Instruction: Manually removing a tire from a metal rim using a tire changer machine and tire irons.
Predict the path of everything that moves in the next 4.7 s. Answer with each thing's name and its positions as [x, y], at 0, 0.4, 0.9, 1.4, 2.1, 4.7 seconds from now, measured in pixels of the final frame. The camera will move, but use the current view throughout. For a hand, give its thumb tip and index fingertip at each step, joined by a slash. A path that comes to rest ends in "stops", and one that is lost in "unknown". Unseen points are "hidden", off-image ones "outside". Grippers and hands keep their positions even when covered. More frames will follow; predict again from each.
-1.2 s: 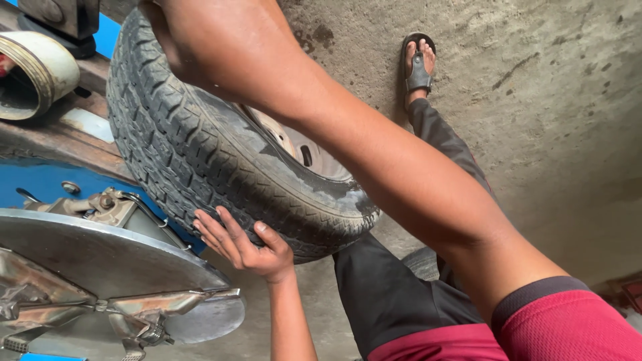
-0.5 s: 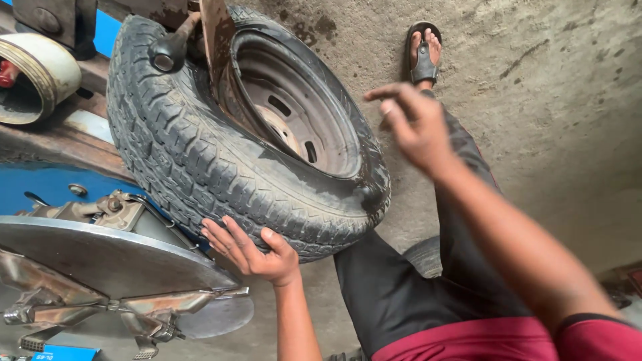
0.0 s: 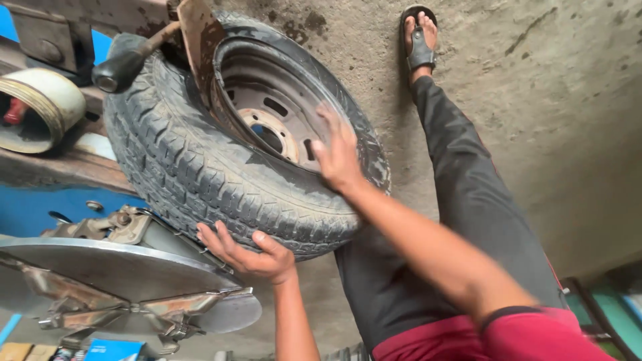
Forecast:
black tire on steel rim: [247, 138] [258, 131] [258, 155] [263, 177] [314, 102] [220, 130]
rusty bead breaker blade with lever handle: [198, 38] [198, 38] [198, 38] [198, 38] [198, 38] outside
left hand: [257, 230]/[219, 220] [256, 231]/[219, 221] [275, 244]/[235, 233] [361, 266]/[347, 273] [405, 224]/[371, 196] [210, 203]/[174, 189]
right hand: [374, 77]/[368, 62] [313, 158]/[307, 130] [363, 137]/[364, 137] [370, 179]/[358, 186] [440, 91]/[433, 88] outside

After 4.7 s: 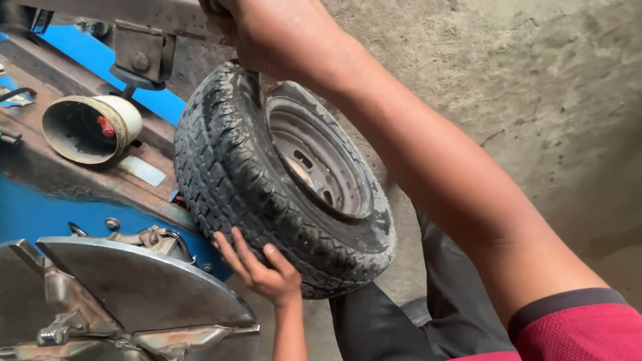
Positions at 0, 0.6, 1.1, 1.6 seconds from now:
rusty bead breaker blade with lever handle: [251, 72] [257, 82] [257, 97] [256, 94]
right hand: [226, 17]/[221, 11] [221, 31]/[225, 12] [225, 51]/[216, 44] [411, 116]/[408, 110]

